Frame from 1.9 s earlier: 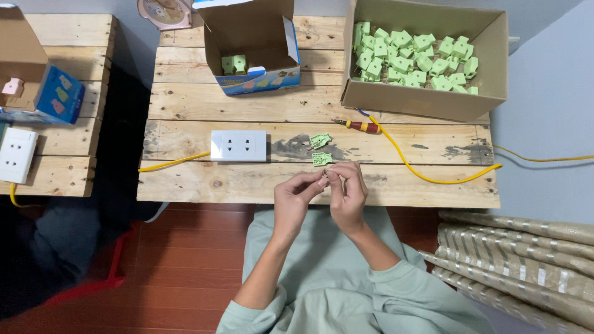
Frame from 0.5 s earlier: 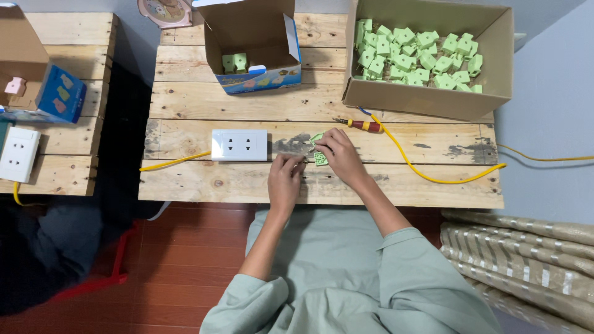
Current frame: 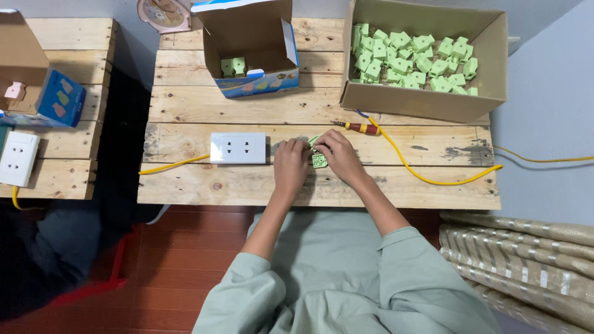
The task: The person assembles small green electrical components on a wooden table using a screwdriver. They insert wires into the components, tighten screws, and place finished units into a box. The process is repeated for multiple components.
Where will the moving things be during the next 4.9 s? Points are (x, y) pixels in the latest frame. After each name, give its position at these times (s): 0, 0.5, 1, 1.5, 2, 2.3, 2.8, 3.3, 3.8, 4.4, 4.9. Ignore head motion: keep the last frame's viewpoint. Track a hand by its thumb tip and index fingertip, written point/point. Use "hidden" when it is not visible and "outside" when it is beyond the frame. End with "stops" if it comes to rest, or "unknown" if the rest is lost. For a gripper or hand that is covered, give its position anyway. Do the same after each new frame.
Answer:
red and yellow screwdriver: (358, 127) (358, 127) (358, 127) (351, 154) (352, 160) (357, 162) (360, 158) (366, 156) (372, 158) (371, 158) (373, 163)
metal plug prong: hidden (311, 147) (319, 151) (308, 149) (313, 152) (314, 156) (318, 156) (323, 160) (327, 164) stops
left hand: (311, 153)/(308, 148) (309, 144)/(310, 144) (320, 153)/(319, 149) (308, 154)/(307, 150) (313, 159)/(312, 155) (316, 163)/(314, 158) (319, 162)/(316, 157) (324, 164)/(322, 161) (330, 171)/(328, 168) stops
right hand: (315, 146)/(314, 145) (321, 137)/(319, 131) (341, 139)/(340, 135) (351, 156)/(349, 147) (363, 162)/(358, 156) (364, 166)/(376, 158) (398, 157)/(389, 157) (401, 155)/(396, 143) (416, 153)/(402, 142) (411, 156)/(401, 144) (411, 160)/(400, 150)

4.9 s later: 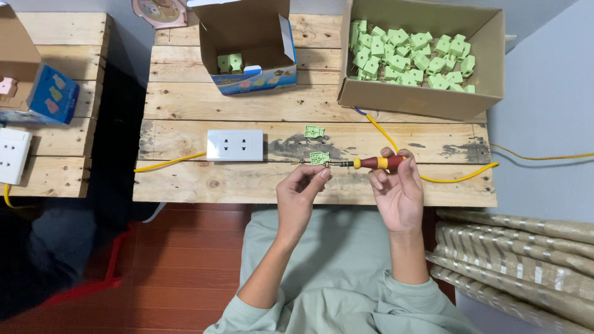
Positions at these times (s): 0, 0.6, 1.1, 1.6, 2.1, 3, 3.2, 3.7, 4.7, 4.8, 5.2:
red and yellow screwdriver: (372, 163) (375, 164) (371, 163) (376, 159) (374, 160) (370, 169) (371, 171) (366, 171) (353, 152) stops
metal plug prong: (327, 165) (328, 169) (325, 167) (313, 161) (294, 150) stops
metal plug prong: (278, 147) (278, 147) (278, 147) (278, 147) (294, 153) (325, 166) (324, 167) (322, 166) (306, 165) (305, 165) (312, 168)
left hand: (328, 172)/(327, 168) (330, 176)/(328, 171) (327, 175)/(325, 170) (317, 165)/(314, 161) (289, 151)/(289, 149) (322, 172)/(321, 168) (320, 172)/(319, 169) (320, 171)/(318, 169) (306, 173)/(304, 165) (305, 172)/(302, 165) (312, 172)/(309, 169)
right hand: (410, 161)/(399, 151) (420, 162)/(402, 150) (411, 162)/(399, 152) (405, 162)/(401, 144) (402, 163)/(398, 149) (404, 180)/(399, 166) (406, 180)/(401, 166) (399, 179)/(393, 168) (364, 128)/(376, 118) (367, 125)/(371, 126) (365, 149)/(363, 162)

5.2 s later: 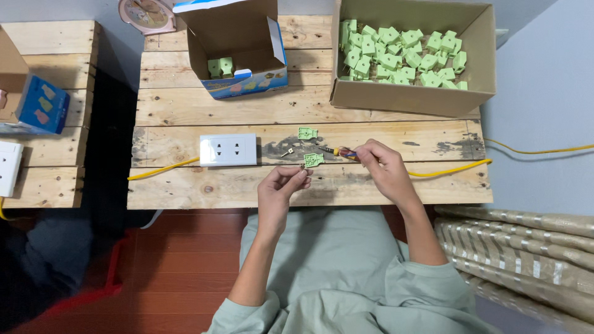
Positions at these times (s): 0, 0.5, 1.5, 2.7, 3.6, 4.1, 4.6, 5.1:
yellow cable: (425, 175) (420, 180) (414, 180) stops
metal plug prong: (287, 153) (287, 153) (287, 153) (287, 153) (287, 153) (286, 151) (302, 163) (310, 168)
metal plug prong: (305, 170) (317, 177) (321, 179) (320, 182) (316, 182) stops
left hand: (305, 174)/(303, 170) (315, 183)/(310, 168) (317, 184)/(312, 178) (318, 180)/(323, 174) (283, 159)/(284, 150) (283, 157)/(279, 157) (300, 165)/(300, 159) (307, 165)/(311, 159)
right hand: (358, 149)/(356, 162) (349, 169)/(347, 178) (336, 172)/(338, 175) (338, 180)/(337, 179) (336, 176)/(336, 178) (334, 175)/(332, 176) (332, 171)/(329, 171) (332, 172)/(328, 174)

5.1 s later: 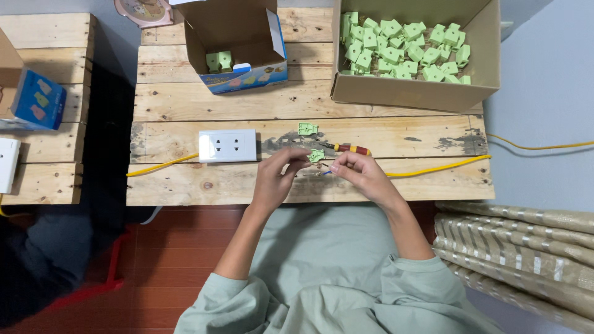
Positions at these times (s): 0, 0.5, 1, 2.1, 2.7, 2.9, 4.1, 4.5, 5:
metal plug prong: (312, 163) (316, 166) (319, 174) (322, 179) (323, 175) (326, 177) (320, 152) (323, 154) (318, 163)
metal plug prong: (315, 175) (313, 177) (316, 188) (320, 193) (315, 181) (319, 183) hidden (316, 169) (313, 169)
left hand: (308, 161)/(313, 155) (313, 162)/(316, 151) (314, 170)/(318, 158) (318, 174)/(321, 169) (318, 174)/(324, 174) (319, 175)/(326, 177) (317, 151)/(319, 150) (318, 154)/(320, 155) (313, 158)/(319, 150)
right hand: (333, 167)/(329, 169) (331, 171)/(329, 171) (330, 181)/(332, 180) (335, 184)/(334, 183) (335, 172)/(333, 173) (336, 173)/(334, 174) (330, 162)/(331, 161) stops

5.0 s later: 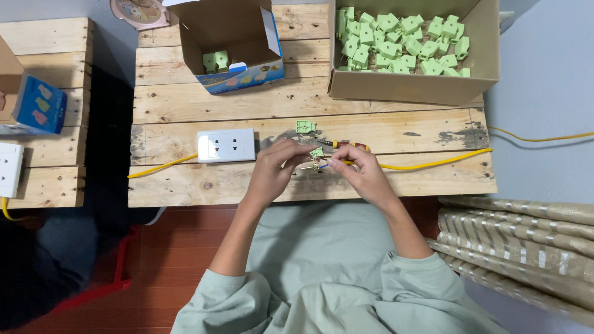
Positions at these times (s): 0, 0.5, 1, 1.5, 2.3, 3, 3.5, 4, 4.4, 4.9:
metal plug prong: (314, 161) (316, 163) (323, 176) (324, 188) (316, 166) (304, 152) (301, 154) stops
metal plug prong: (312, 168) (314, 173) (319, 189) (326, 201) (317, 179) (307, 167) (301, 160) (299, 163) stops
left hand: (310, 157)/(317, 148) (314, 160)/(319, 143) (317, 170)/(328, 158) (322, 179)/(333, 175) (311, 167)/(313, 161) (299, 163)/(295, 151) (311, 170)/(300, 134) (308, 170)/(305, 142) (299, 163)/(295, 164) (293, 164)/(296, 165)
right hand: (331, 161)/(329, 161) (331, 170)/(331, 168) (336, 181)/(336, 180) (337, 189)/(341, 191) (338, 172)/(337, 171) (327, 151)/(326, 150) (319, 155)/(320, 153) (320, 160)/(322, 160) stops

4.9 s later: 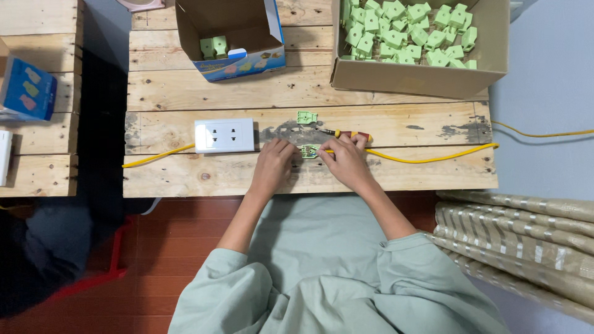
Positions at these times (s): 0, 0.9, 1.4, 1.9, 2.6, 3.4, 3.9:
left hand: (293, 154)/(296, 156) (302, 160)/(308, 138) (297, 154)/(295, 153) stops

